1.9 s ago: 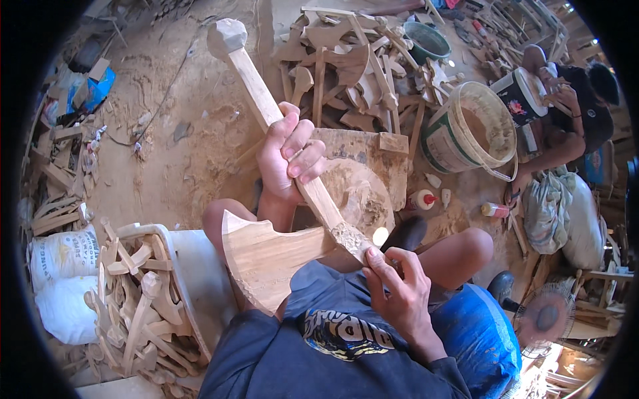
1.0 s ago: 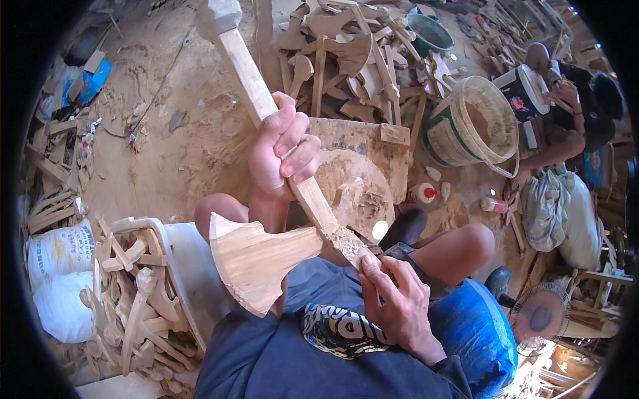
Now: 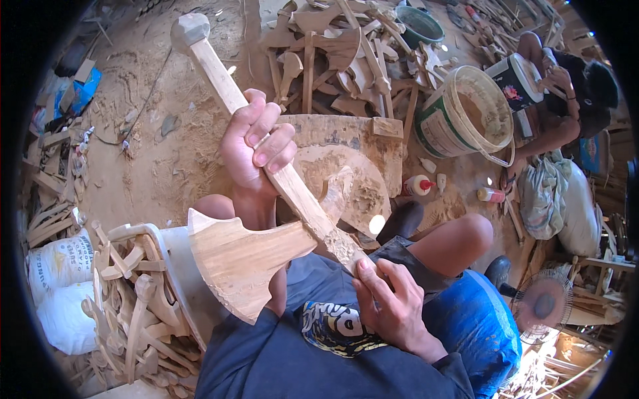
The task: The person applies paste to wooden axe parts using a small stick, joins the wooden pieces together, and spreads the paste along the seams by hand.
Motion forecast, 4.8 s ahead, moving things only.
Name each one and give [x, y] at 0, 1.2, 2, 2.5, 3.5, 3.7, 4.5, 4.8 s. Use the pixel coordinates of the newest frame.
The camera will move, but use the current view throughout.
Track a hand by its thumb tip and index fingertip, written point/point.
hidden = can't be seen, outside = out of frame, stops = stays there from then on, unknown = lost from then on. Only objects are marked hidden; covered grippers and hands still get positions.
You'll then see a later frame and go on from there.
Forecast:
wooden axe with broad blade and faceted knob: [280, 174] [276, 172] [274, 173] [277, 173] [283, 175] [278, 174] [337, 75] [400, 36]
small flat wooden paste stick: [350, 255] [352, 232] [346, 267] [344, 263] [346, 244] [429, 213] [494, 172] [497, 180]
left hand: [249, 97]/[247, 113] [263, 103]/[260, 114] [260, 108]/[256, 113] [264, 107]/[262, 113] [271, 108]/[272, 109] [265, 108]/[267, 108] [374, 80]/[366, 74] [401, 42]/[416, 23]
right hand: [357, 284]/[361, 263] [361, 263]/[365, 242] [365, 272]/[360, 275] [360, 273]/[358, 269] [369, 250]/[361, 254] [439, 230]/[421, 229] [487, 187]/[492, 179] [489, 193]/[496, 183]

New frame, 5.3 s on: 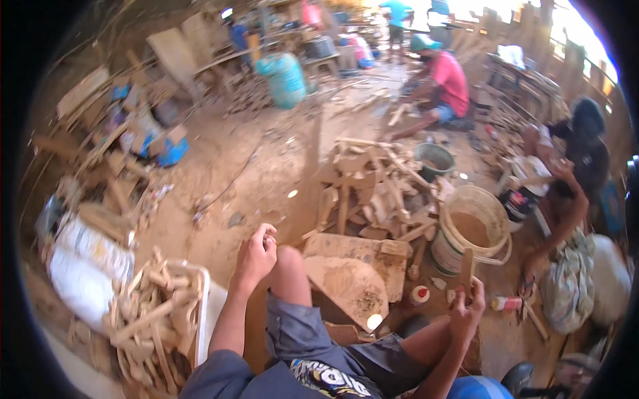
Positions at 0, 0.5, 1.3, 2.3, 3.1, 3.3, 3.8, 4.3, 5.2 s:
small flat wooden paste stick: [467, 271] [475, 268] [459, 273] [457, 279] [384, 312] [381, 300] [377, 301] [376, 300] [368, 303]
wooden axe with flared blade and pointed knob: [148, 318] [141, 323] [120, 335] [259, 207] [334, 261] [333, 266] [333, 272] [332, 269] [327, 267]
left hand: [272, 239]/[275, 233] [180, 308]/[174, 312] [130, 320]/[126, 321] [238, 236]/[229, 221] [316, 248]/[324, 250] [312, 259]/[321, 257] [337, 284]/[341, 269] [333, 281]/[338, 267] [321, 269]/[320, 259]
right hand: [463, 288]/[466, 278] [468, 283]/[473, 276] [463, 288]/[463, 279] [461, 298]/[465, 277] [384, 324]/[386, 320] [383, 312]/[387, 307] [375, 311]/[377, 311] [371, 311]/[371, 311] [359, 311]/[364, 309]

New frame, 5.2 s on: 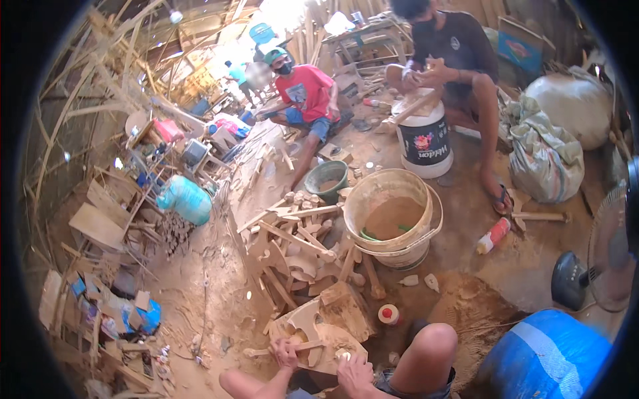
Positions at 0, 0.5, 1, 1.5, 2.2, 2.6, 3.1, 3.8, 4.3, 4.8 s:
small flat wooden paste stick: [344, 356] [338, 349] [323, 352] [315, 350] [315, 350] [321, 348] [322, 350] [332, 349] [333, 349] [327, 350]
right hand: [340, 368]/[345, 363] [341, 357]/[340, 346] [329, 358]/[327, 350] [320, 355]/[322, 351] [322, 352]/[325, 350] [327, 350]/[328, 347] [330, 352]/[328, 347] [340, 352]/[335, 346] [341, 354]/[337, 348] [333, 354]/[334, 350]

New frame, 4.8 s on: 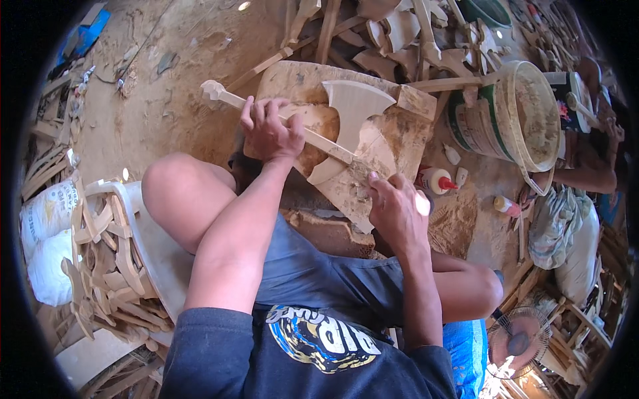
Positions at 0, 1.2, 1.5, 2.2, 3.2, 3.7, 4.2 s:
small flat wooden paste stick: [366, 174] [362, 163] [365, 168] [356, 161] [350, 154] [370, 168] [373, 160]
right hand: [374, 189]/[375, 181] [375, 188]/[372, 168] [379, 187]/[376, 174] [371, 179]/[366, 167] [364, 170]/[362, 161] [380, 187]/[379, 175] [385, 170]/[386, 173]

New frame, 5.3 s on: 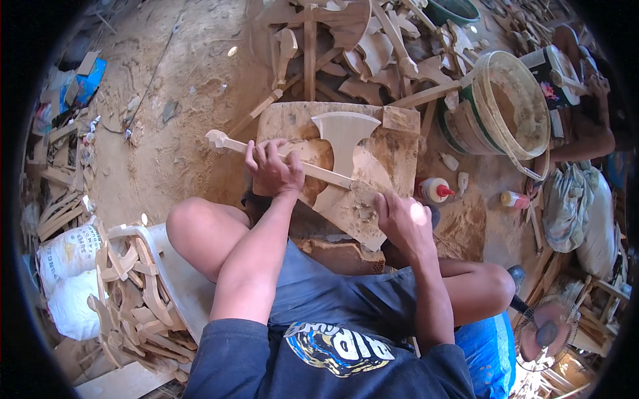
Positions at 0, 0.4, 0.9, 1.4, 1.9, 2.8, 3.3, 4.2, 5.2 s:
small flat wooden paste stick: [369, 196] [385, 196] [440, 171] [487, 166] [440, 154] [345, 184] [345, 183] [359, 192] [363, 193]
wooden axe with flared blade and pointed knob: [310, 171] [310, 163] [307, 158] [322, 65] [318, 114] [306, 159] [306, 158] [311, 158] [313, 161]
left hand: [290, 151]/[283, 142] [291, 146]/[283, 136] [302, 167]/[303, 151] [276, 105]/[282, 90] [296, 105]/[300, 116] [321, 145]/[302, 156] stops
right hand: [381, 198]/[391, 208] [388, 202]/[404, 208] [441, 197]/[448, 188] [484, 194]/[496, 172] [447, 191]/[462, 158] [350, 203]/[352, 190] [353, 201]/[353, 186] [364, 209]/[364, 196] [364, 214]/[366, 200]

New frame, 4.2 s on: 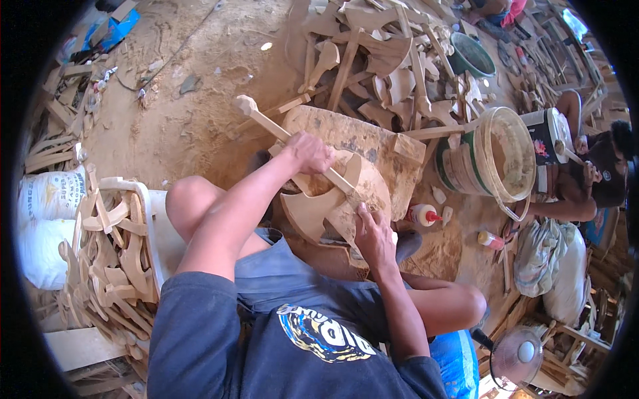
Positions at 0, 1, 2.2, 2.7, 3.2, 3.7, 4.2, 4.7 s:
small flat wooden paste stick: [357, 202] [360, 204] [455, 190] [436, 184] [371, 181] [361, 182] [384, 181] [381, 191]
wooden axe with flared blade and pointed knob: [319, 165] [321, 167] [319, 128] [345, 140] [337, 209] [340, 204] stops
left hand: [333, 155]/[314, 161] [331, 154]/[312, 161] [352, 145]/[317, 134] [368, 145]/[357, 145] [354, 203]/[343, 206] [351, 204]/[341, 201] stops
right hand: [359, 218]/[361, 207] [358, 223]/[361, 211] [441, 204]/[457, 192] [425, 202]/[435, 185] [363, 199]/[369, 186] [361, 192]/[361, 183] [393, 201]/[388, 188] [398, 219]/[386, 193]

